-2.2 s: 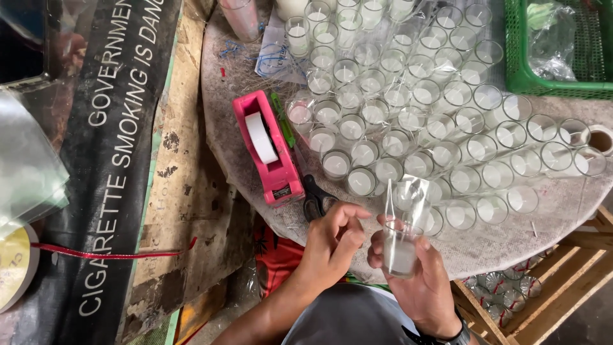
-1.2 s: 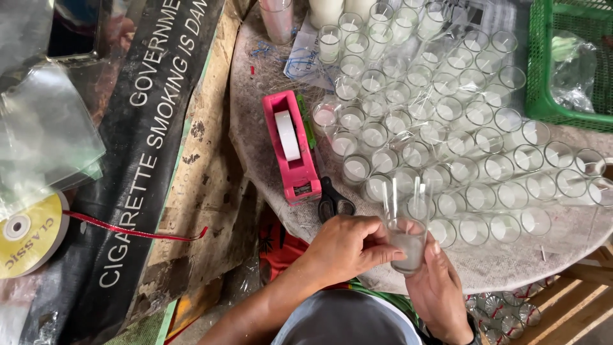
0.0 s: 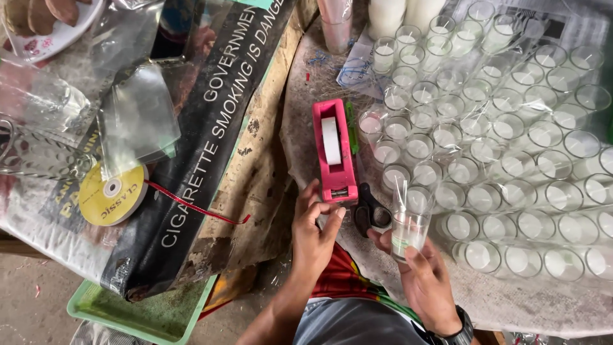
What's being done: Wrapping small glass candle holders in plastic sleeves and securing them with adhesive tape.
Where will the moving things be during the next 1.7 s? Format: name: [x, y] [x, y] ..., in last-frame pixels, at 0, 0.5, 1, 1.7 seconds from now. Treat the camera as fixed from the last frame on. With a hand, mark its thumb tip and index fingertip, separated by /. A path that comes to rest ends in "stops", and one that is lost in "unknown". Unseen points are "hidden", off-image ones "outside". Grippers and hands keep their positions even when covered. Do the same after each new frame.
small glass candle holder: [408, 239] [412, 246] [422, 255] [447, 256]
clear plastic sleeve: [411, 213] [411, 216] [423, 222] [452, 219]
left hand: [341, 211]/[337, 213] [339, 229]/[336, 232] [421, 259]/[390, 249] [411, 279]/[397, 256]
right hand: [408, 249]/[391, 239] [417, 258]/[393, 252] [420, 273]/[405, 246] [454, 269]/[436, 234]

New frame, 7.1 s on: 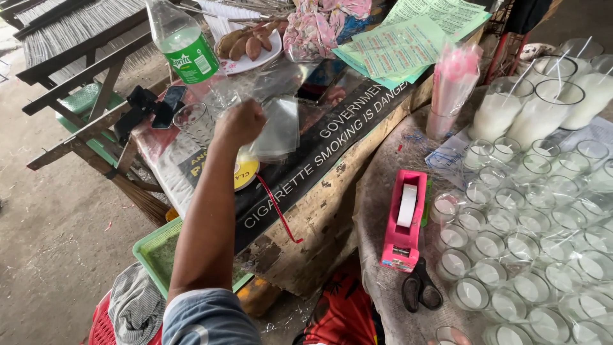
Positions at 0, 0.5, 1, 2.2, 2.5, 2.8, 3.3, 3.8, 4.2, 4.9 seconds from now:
clear plastic sleeve: [273, 110] [270, 58] [489, 339] [434, 299] outside outside outside [438, 327] hidden hidden
left hand: [264, 119]/[262, 118] [252, 71]/[253, 69] outside [424, 264]/[419, 266] [389, 227]/[381, 220] [402, 237]/[394, 243] [393, 269]/[390, 270] [421, 323]/[406, 316] outside outside

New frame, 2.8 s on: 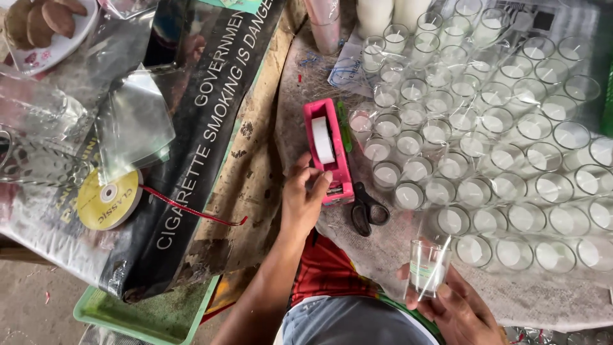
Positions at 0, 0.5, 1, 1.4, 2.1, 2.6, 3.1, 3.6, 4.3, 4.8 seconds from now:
small glass candle holder: [427, 268] [423, 262] [394, 265] [399, 279] [402, 271] [404, 265] [433, 276] [448, 277] [453, 279] [445, 260]
clear plastic sleeve: [430, 253] [422, 246] [389, 245] hidden hidden [367, 232] [413, 253] [420, 230] [438, 244] [440, 238]
left hand: [329, 173]/[326, 181] [334, 209]/[331, 211] [368, 262]/[353, 261] [415, 272]/[403, 268] [415, 329]/[407, 277] [385, 284]/[392, 204] [387, 264]/[399, 283] [363, 208]/[359, 213] [385, 202]/[373, 198] [395, 207]/[383, 200]
right hand: [445, 288]/[423, 244] [438, 279]/[417, 241] [410, 279]/[394, 237] [410, 290]/[388, 253] [410, 294]/[389, 248] [415, 293]/[408, 243] [450, 304]/[421, 248] [484, 308]/[449, 254] [484, 296]/[437, 254] [469, 262]/[426, 236]

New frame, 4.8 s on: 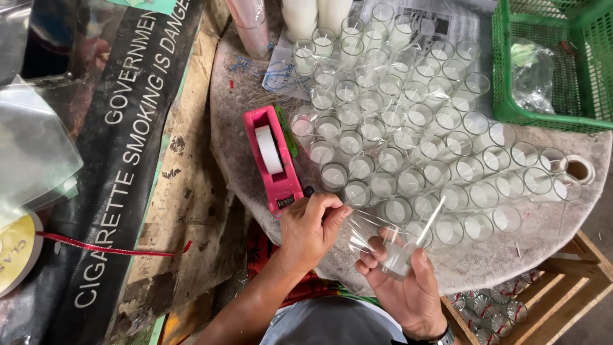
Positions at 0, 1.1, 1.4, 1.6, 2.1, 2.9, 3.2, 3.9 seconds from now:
small glass candle holder: [399, 253] [385, 268] [396, 261] [398, 264] [399, 263] [385, 259] [386, 260] [387, 252]
clear plastic sleeve: [393, 233] [394, 238] [405, 233] [405, 233] [406, 232] [386, 228] [387, 229] [389, 222]
left hand: [348, 210]/[336, 204] [383, 242]/[367, 238] [382, 241]/[371, 240] [364, 246]/[358, 240] [387, 269]/[367, 260] [357, 250]/[349, 253] [274, 198]/[265, 200] [290, 224]/[287, 228]
right hand: [420, 251]/[379, 232] [409, 266]/[382, 245] [396, 266]/[380, 235] [397, 265]/[377, 237] [413, 272]/[386, 230] [381, 275]/[375, 231] [382, 276]/[376, 234] [386, 269]/[377, 232]

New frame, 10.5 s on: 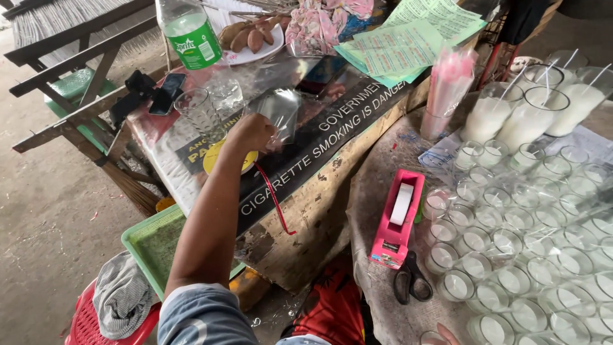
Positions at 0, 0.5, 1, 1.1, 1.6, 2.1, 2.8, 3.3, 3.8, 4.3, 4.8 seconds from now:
small glass candle holder: hidden hidden outside outside [463, 343] [456, 344] outside [454, 344] outside outside [442, 340]
clear plastic sleeve: [276, 117] [268, 92] [242, 49] [214, 17] [330, 166] [432, 298] [404, 297] [421, 304] [449, 336] [455, 340] [441, 319]
left hand: [272, 130]/[271, 133] [258, 97]/[259, 98] [213, 33]/[218, 26] [218, 7]/[217, 7] [390, 327]/[385, 327] [413, 266]/[410, 264] [396, 257]/[393, 259] [391, 255]/[388, 259] [386, 240]/[374, 239] [382, 260]/[378, 262] [370, 250]/[371, 247]

